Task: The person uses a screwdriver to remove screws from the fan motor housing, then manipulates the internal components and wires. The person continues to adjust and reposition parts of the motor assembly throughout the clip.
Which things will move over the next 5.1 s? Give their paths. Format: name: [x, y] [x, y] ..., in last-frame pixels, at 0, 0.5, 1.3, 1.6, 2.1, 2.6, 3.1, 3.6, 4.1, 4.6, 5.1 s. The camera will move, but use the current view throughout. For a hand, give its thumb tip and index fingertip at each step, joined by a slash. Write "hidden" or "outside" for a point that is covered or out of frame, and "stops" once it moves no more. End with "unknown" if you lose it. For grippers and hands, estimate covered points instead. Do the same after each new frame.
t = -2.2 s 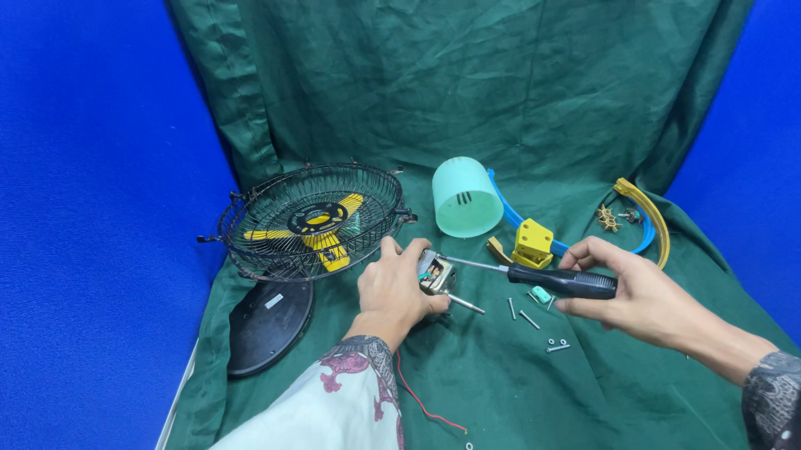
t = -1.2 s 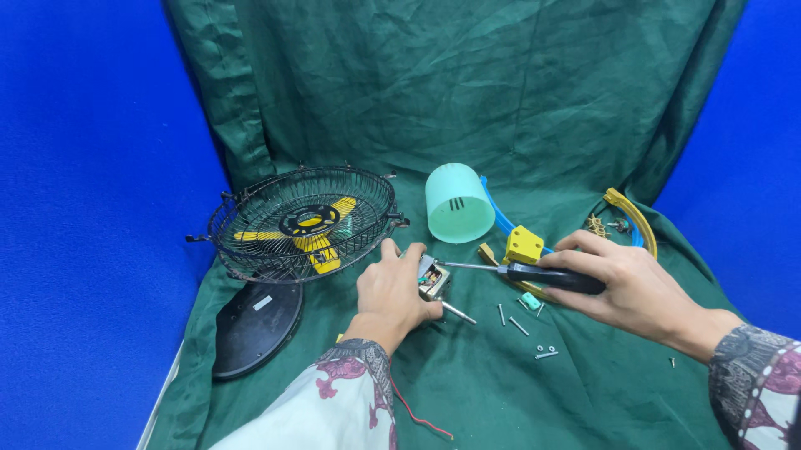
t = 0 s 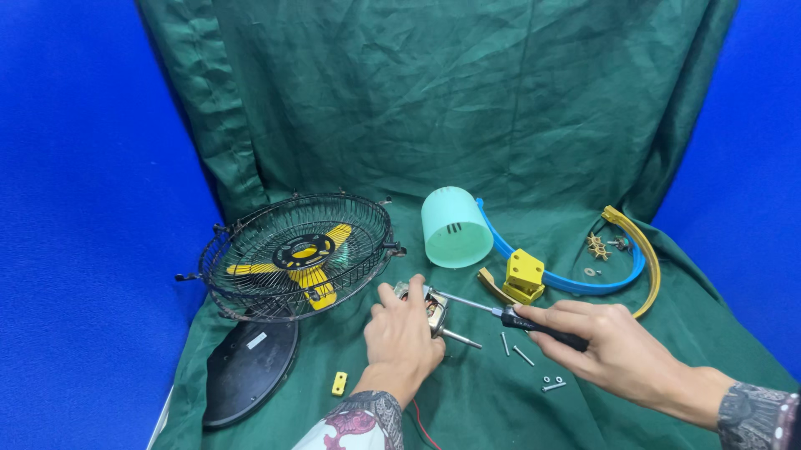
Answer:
black-handled screwdriver: [522, 321] [528, 316] [524, 324] [529, 330] [522, 322] [534, 318] [576, 346] [564, 357] stops
metal fan motor with shaft and wires: [427, 312] [427, 311] [431, 310] [433, 312] [427, 308] [433, 309] [427, 331] [455, 293] [452, 316] stops
long silver bolt: [523, 356] [523, 356] [523, 356] [523, 356] [523, 356] [523, 356] [523, 356] [523, 356] [520, 340] [477, 307] [462, 301]
left hand: [434, 346]/[414, 276] [439, 348]/[417, 279] [444, 329]/[416, 287] [449, 329]/[417, 283] [442, 326]/[406, 284] [452, 321]/[413, 275] [455, 322]/[418, 294] [475, 307]/[424, 266] [472, 351]/[424, 282] [472, 341]/[425, 292] [462, 342]/[444, 282]
right hand: [540, 342]/[517, 309] [551, 339]/[531, 304] [545, 333]/[530, 325] [549, 320]/[539, 344] [529, 352]/[518, 306] [543, 324]/[529, 316] [580, 367]/[565, 329] [538, 355]/[517, 339] [526, 349]/[513, 326] [492, 313]/[486, 303] [481, 309]/[472, 299]

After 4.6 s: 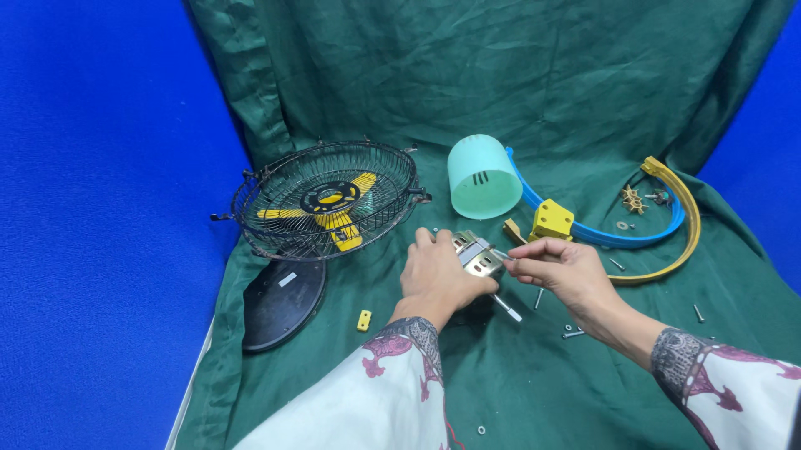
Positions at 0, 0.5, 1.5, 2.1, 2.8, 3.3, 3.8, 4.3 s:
long silver bolt: [501, 255] [485, 248] [484, 244] [483, 250] [479, 242] hidden hidden hidden
small silver nut: [568, 328] [568, 328] [568, 328] [568, 328] hidden hidden [507, 248] [500, 248]
left hand: [493, 290]/[448, 241] [484, 290]/[468, 232] [482, 304]/[461, 219] [484, 304]/[484, 238] [481, 292]/[481, 233] [496, 262]/[468, 228] [499, 283]/[484, 245] [499, 283]/[486, 247]
right hand: [516, 263]/[510, 254] [505, 259]/[496, 250] [496, 254]/[485, 240] [531, 248]/[523, 240] [562, 330]/[562, 312] [565, 329]/[560, 321] [522, 256]/[512, 247] [506, 247]/[503, 227]

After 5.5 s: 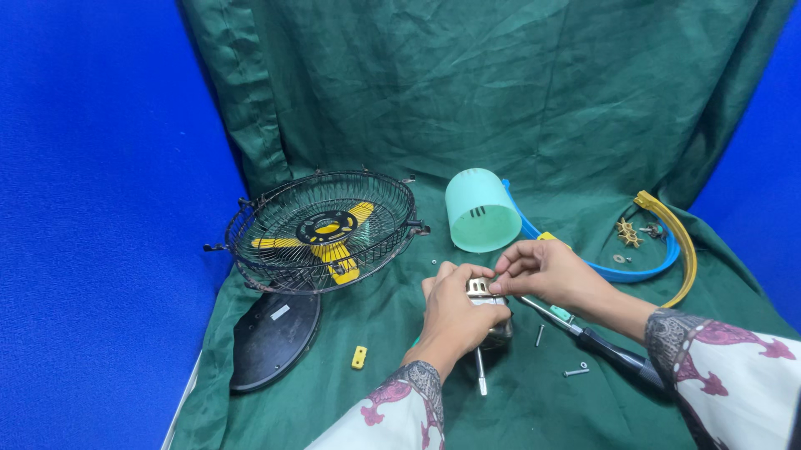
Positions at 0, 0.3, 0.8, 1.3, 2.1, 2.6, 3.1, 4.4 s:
right hand: [496, 288]/[498, 279] [502, 289]/[503, 275] [501, 282]/[507, 271] [504, 289]/[504, 272] [498, 282]/[509, 260] [503, 284]/[505, 272] [503, 280]/[500, 272] [503, 286]/[514, 270]

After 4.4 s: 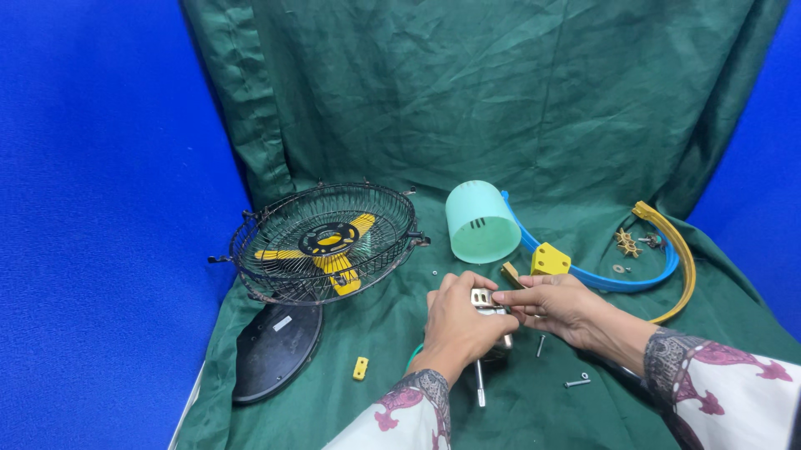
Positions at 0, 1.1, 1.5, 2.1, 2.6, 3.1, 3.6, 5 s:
right hand: [503, 298]/[513, 282] [505, 293]/[515, 265] [504, 294]/[507, 273] [501, 284]/[509, 263] [494, 287]/[502, 267] [505, 290]/[515, 267] [507, 289]/[513, 270] [504, 291]/[499, 284]

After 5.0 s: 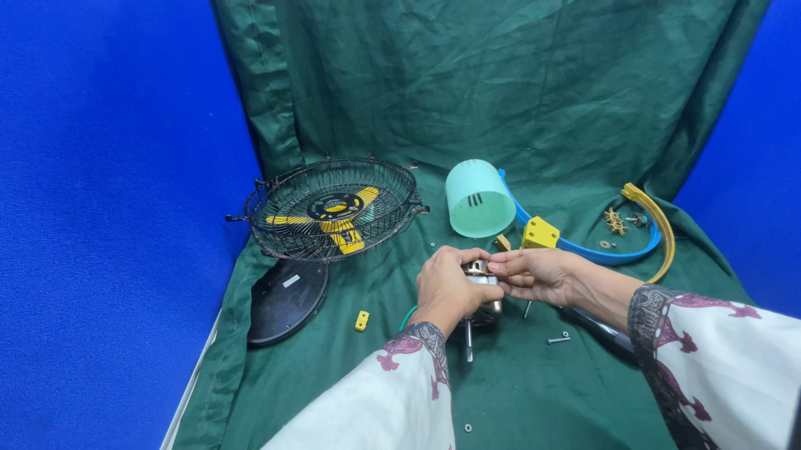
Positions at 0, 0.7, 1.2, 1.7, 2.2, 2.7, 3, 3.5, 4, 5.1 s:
right hand: [498, 265]/[494, 259] [495, 261]/[494, 257] [495, 266]/[504, 267] [487, 265]/[502, 272] [499, 266]/[502, 270] [510, 257]/[505, 257] [516, 288]/[490, 278] [503, 264]/[503, 249] [503, 263]/[521, 245] [501, 263]/[518, 237]

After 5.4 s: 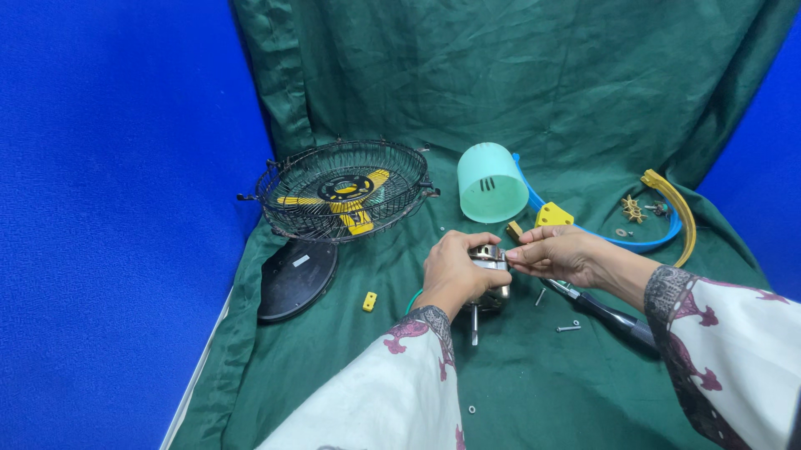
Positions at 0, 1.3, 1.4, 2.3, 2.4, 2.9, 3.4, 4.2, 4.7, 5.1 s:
left hand: [503, 280]/[494, 245] [505, 278]/[495, 245] [504, 279]/[494, 245] [502, 282]/[493, 248] [503, 283]/[493, 245] [505, 284]/[495, 245] [506, 286]/[497, 248] [499, 285]/[503, 243] [482, 277]/[476, 249] [481, 278]/[500, 254]
right hand: [516, 253]/[521, 240] [509, 249]/[519, 223] [509, 243]/[527, 220] [504, 249]/[520, 226] [503, 252]/[529, 231] [506, 254]/[517, 217] [510, 254]/[522, 223] [508, 262]/[526, 237] [522, 276]/[533, 248] [517, 276]/[514, 249]

